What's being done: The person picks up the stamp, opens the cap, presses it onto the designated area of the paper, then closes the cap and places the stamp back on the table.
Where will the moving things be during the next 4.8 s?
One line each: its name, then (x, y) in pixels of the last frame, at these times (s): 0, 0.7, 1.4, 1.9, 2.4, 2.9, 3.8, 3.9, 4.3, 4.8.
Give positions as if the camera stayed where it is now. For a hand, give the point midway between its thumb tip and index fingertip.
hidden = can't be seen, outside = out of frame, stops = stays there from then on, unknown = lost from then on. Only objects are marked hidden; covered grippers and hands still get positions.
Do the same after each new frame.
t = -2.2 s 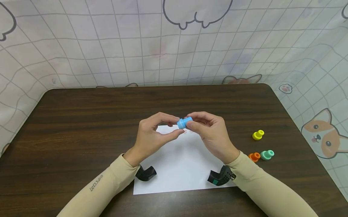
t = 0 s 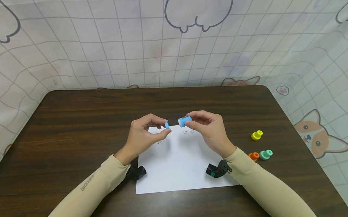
blue stamp: (185, 121) (184, 122) (184, 124) (183, 126) (182, 127) (180, 130) (182, 136) stops
right hand: (185, 120) (184, 120) (183, 123) (183, 123) (182, 125) (179, 129) (180, 134) stops

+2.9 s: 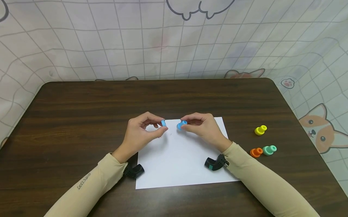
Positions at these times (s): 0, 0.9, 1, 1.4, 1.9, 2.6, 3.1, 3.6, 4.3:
right hand: (181, 123) (181, 129) (181, 129) (181, 130) (180, 130) (180, 131) (180, 131) (180, 131) (182, 126)

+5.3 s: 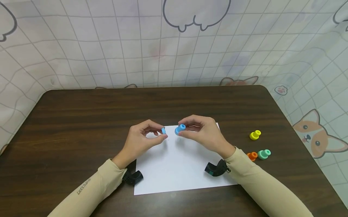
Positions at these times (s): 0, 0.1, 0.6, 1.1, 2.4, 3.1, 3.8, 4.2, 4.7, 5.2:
blue stamp: (181, 128) (180, 129) (179, 129) (178, 131) (176, 134) (177, 132) (209, 117) (240, 111) (274, 112) (280, 119)
blue stamp cap: (164, 131) (164, 131) (167, 133) (169, 135) (170, 136) (170, 135) (202, 119) (232, 113) (265, 113) (272, 120)
left hand: (165, 133) (165, 133) (167, 135) (169, 137) (171, 138) (171, 137) (167, 128) (164, 136) (160, 143) unknown
right hand: (179, 129) (178, 129) (178, 130) (177, 131) (175, 134) (176, 133) (207, 117) (237, 112) (269, 113) (275, 119)

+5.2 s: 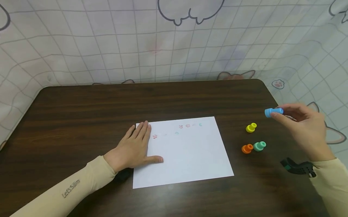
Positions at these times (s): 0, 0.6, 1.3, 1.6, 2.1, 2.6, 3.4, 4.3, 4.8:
blue stamp: (275, 112) (273, 122) (271, 129) (269, 135) (269, 140) stops
blue stamp cap: (267, 113) (266, 123) (265, 131) (264, 137) (265, 142) stops
right hand: (271, 112) (268, 122) (266, 129) (264, 134) (264, 138) (268, 138) (258, 122) (249, 126) (252, 122)

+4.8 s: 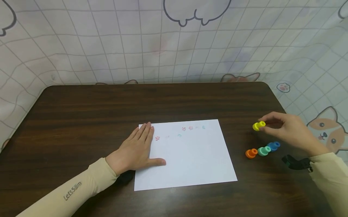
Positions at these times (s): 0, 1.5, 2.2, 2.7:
yellow stamp: (260, 125) (235, 110) (220, 105) (214, 101)
yellow stamp cap: (256, 127) (230, 113) (215, 109) (209, 105)
right hand: (256, 126) (233, 109) (219, 104) (213, 101)

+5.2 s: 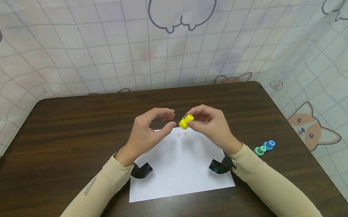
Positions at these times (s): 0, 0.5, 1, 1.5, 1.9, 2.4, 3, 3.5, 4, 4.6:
yellow stamp cap: (183, 125) (181, 126) (179, 126) (178, 126) (177, 124) (177, 124) (177, 124) (175, 122) (170, 118) (165, 114)
left hand: (173, 119) (176, 122) (178, 127) (179, 127) (178, 126) (178, 126) (178, 126) (175, 123) (170, 119) (165, 115)

